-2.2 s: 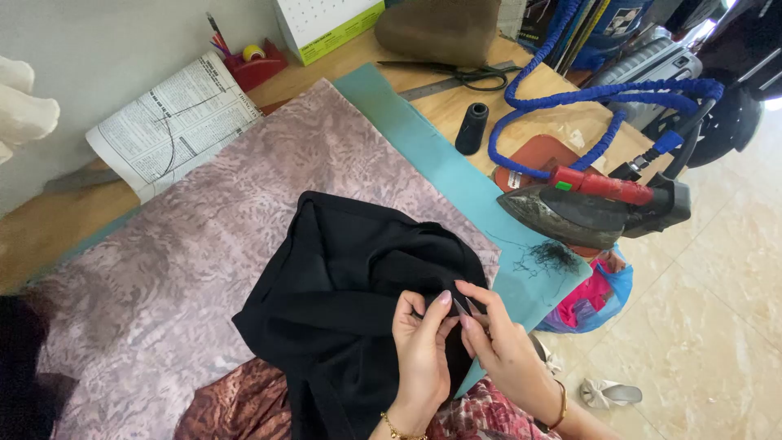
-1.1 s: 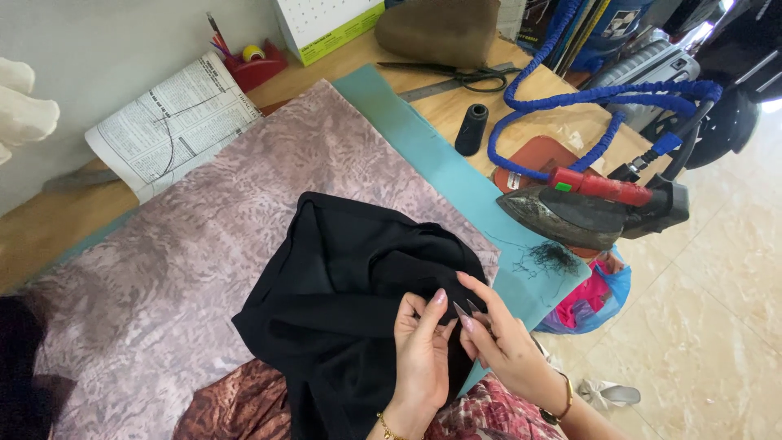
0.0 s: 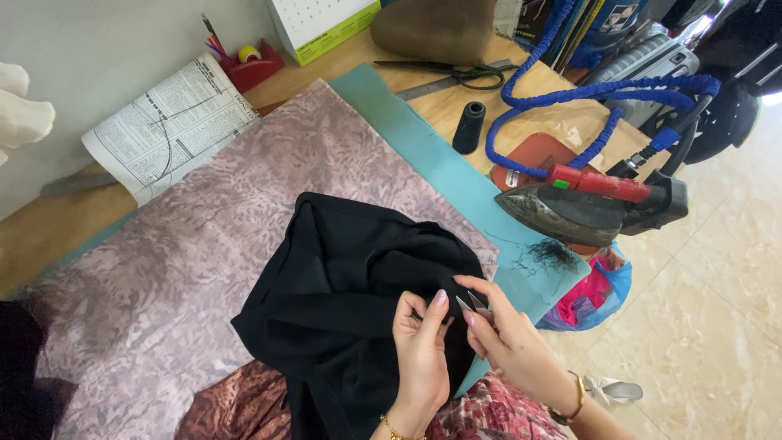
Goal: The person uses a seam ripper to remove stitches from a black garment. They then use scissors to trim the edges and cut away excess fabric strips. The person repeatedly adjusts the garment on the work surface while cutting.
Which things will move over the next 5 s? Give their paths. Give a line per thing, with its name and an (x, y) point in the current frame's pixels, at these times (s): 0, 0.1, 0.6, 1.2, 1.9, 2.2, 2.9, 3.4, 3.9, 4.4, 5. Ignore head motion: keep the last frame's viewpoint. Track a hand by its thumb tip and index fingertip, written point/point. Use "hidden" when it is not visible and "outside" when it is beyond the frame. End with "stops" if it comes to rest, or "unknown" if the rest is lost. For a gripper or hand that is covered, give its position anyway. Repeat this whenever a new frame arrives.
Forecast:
small silver thread snips: (478, 310) (474, 310) (473, 311) (490, 310) (500, 311) (491, 306) (517, 291) (487, 298) (491, 288) (510, 301) (529, 273)
left hand: (437, 297)/(426, 316) (436, 295)/(428, 314) (437, 295)/(429, 314) (433, 296)/(430, 318) (456, 303)/(438, 315) (452, 308)/(434, 322) (442, 295)/(425, 309) (443, 293)/(425, 304) (461, 283)/(443, 289) (492, 259)/(476, 261) (489, 267)/(475, 264)
right hand: (470, 316)/(457, 275) (470, 316)/(464, 277) (469, 319)/(464, 277) (484, 310)/(475, 285) (484, 291)/(491, 293) (475, 291)/(485, 294) (496, 306)/(506, 275) (485, 310)/(491, 298) (492, 300)/(498, 290) (508, 281)/(498, 286) (505, 271)/(506, 276)

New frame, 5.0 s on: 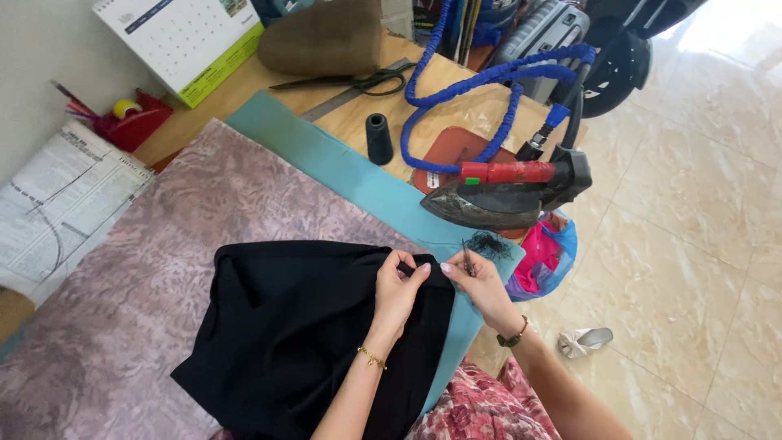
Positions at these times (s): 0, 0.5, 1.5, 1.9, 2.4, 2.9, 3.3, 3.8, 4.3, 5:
black garment with gold buttons: (315, 332) (312, 337) (303, 342) stops
small silver thread snips: (468, 263) (458, 281) (410, 303) (408, 298) (407, 297) (408, 296) (414, 310) (430, 280) (437, 279) (478, 227)
left hand: (429, 268)/(415, 267) (422, 284)/(405, 256) (383, 298)/(359, 293) (380, 298)/(362, 290) (382, 297)/(362, 291) (382, 296)/(364, 289) (382, 297)/(368, 283) (384, 295)/(365, 291) (399, 294)/(376, 290) (389, 296)/(371, 293)
right hand: (446, 267)/(448, 271) (436, 280)/(435, 260) (415, 308)/(390, 277) (406, 307)/(384, 273) (405, 305)/(385, 272) (405, 304)/(386, 271) (408, 301)/(391, 271) (404, 299)/(397, 264) (417, 281)/(420, 269) (470, 240)/(466, 214)

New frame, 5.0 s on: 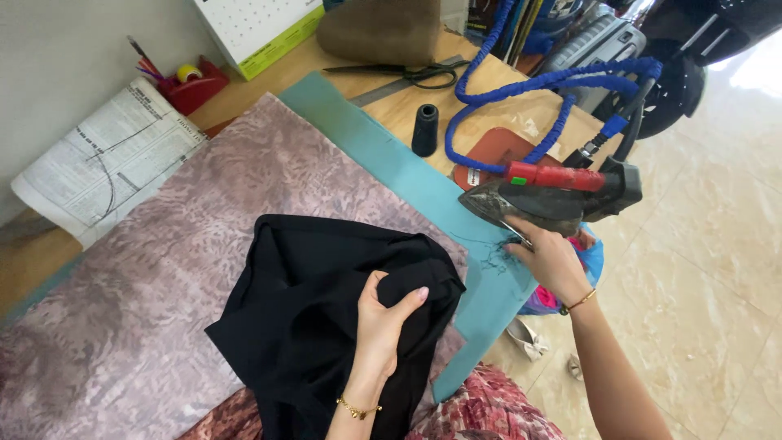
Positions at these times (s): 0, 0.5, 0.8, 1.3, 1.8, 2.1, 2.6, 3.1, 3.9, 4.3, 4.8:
black garment with gold buttons: (332, 318) (337, 317) (336, 317) (337, 318) (340, 323) (342, 323) (348, 325) (345, 323) (365, 332) (367, 332) (383, 323)
small silver thread snips: (518, 236) (493, 267) (470, 277) (504, 235) (478, 289) (473, 319) (449, 379) outside (424, 249) stops
pink and rust patterned fabric: (183, 287) (183, 287) (183, 287) (183, 287) (183, 287) (183, 287) (183, 287) (183, 287) (183, 287) (183, 287) outside
left hand: (424, 292)/(406, 286) (429, 288)/(414, 282) (432, 291)/(415, 281) (432, 291)/(416, 281) (412, 309)/(411, 300) (348, 341)/(354, 342) (353, 371)/(353, 374) (373, 401)/(388, 409) (358, 431)/(339, 413) outside outside
right hand: (508, 248)/(508, 221) (468, 273)/(465, 269) (447, 281)/(450, 273) (503, 240)/(498, 239) (455, 305)/(463, 287) (459, 332)/(480, 326) (431, 381)/(438, 358) outside/(387, 437) (386, 235)/(384, 225) (324, 357)/(302, 293) (301, 324)/(293, 322)

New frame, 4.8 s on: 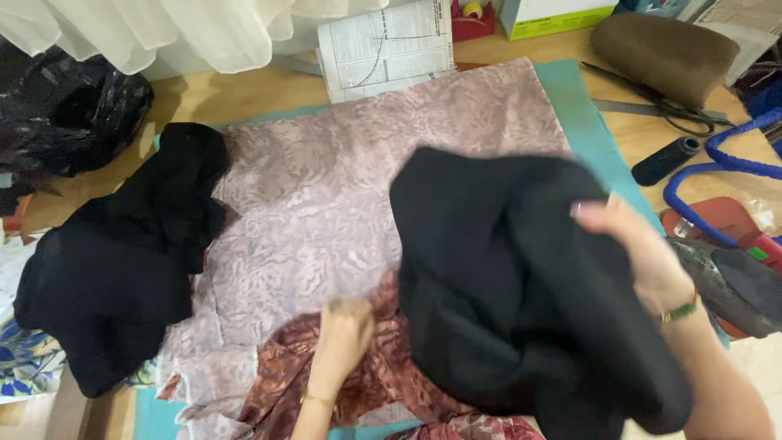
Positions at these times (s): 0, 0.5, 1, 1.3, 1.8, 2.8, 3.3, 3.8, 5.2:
black garment with gold buttons: (532, 284) (393, 130) (375, 191) (375, 191) (375, 191) (381, 190) (443, 111) (580, 96) (450, 172)
small silver thread snips: (624, 242) (624, 242) (624, 242) (624, 242) (624, 233) (652, 234) stops
pink and rust patterned fabric: (360, 257) (371, 265) (371, 265) (371, 265) (371, 265) (426, 254) (382, 249) (418, 228) (284, 214)
left hand: (370, 320)/(366, 313) (377, 359)/(379, 346) (432, 328)/(416, 294) (531, 404)/(537, 348) (522, 333)/(498, 272) (590, 340)/(584, 303) (402, 239)/(417, 248) (578, 270)/(562, 216) (438, 201)/(411, 170)
right hand: (572, 217)/(551, 215) (402, 132)/(401, 101) (462, 244)/(473, 201) (379, 227)/(419, 155) (633, 243)/(638, 232) (403, 198)/(406, 186) (536, 81)/(555, 82) (724, 59)/(750, 68) (549, 167)/(540, 161)

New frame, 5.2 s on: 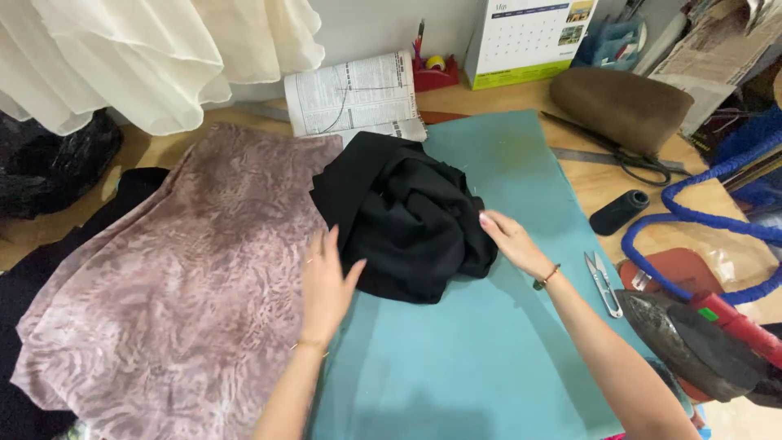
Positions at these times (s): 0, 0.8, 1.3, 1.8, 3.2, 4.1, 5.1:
black garment with gold buttons: (403, 218) (382, 259) (384, 247) (368, 125) (373, 200) (364, 229) (376, 237)
left hand: (364, 261)/(334, 229) (262, 281)/(255, 276) (279, 274)/(279, 263) (161, 142)/(148, 116) (332, 231)/(344, 228) (336, 311)/(333, 315) (532, 345)/(505, 294)
right hand: (485, 221)/(479, 213) (418, 192)/(403, 166) (445, 161)/(441, 150) (571, 28)/(577, 22) (522, 253)/(508, 237) (490, 323)/(489, 278) (674, 211)/(683, 192)

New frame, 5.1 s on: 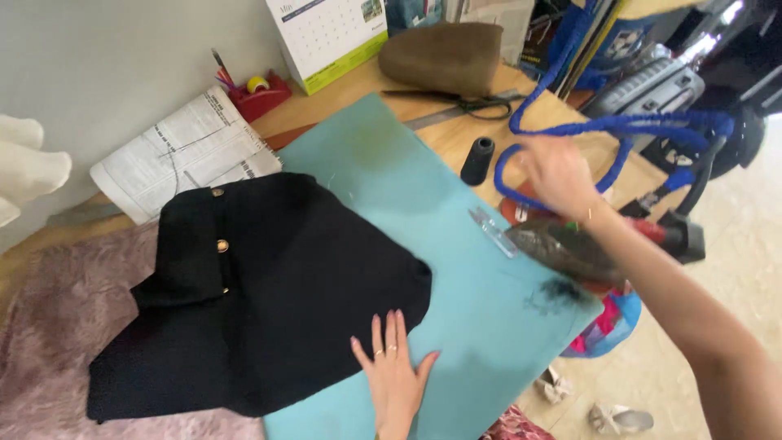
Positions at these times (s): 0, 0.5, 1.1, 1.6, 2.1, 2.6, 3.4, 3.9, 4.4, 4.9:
large black tailor's scissors: (457, 103) (457, 103) (472, 102) (556, 362) outside (456, 432) (462, 431) (471, 382) (463, 297) (442, 274)
left hand: (438, 353)/(397, 313) (427, 361)/(393, 329) (429, 347)/(396, 317) (400, 361)/(390, 334) (391, 368)/(378, 340) (388, 371)/(376, 343) (389, 371)/(375, 343) (389, 369)/(371, 340) (396, 372)/(369, 349) (397, 364)/(366, 345)
right hand: (514, 171)/(516, 150) (502, 124)/(500, 115) (506, 110)/(514, 93) (555, 375)/(539, 322) outside/(473, 429) outside outside (486, 392)/(484, 386) (480, 298)/(474, 306) (460, 274)/(455, 281)

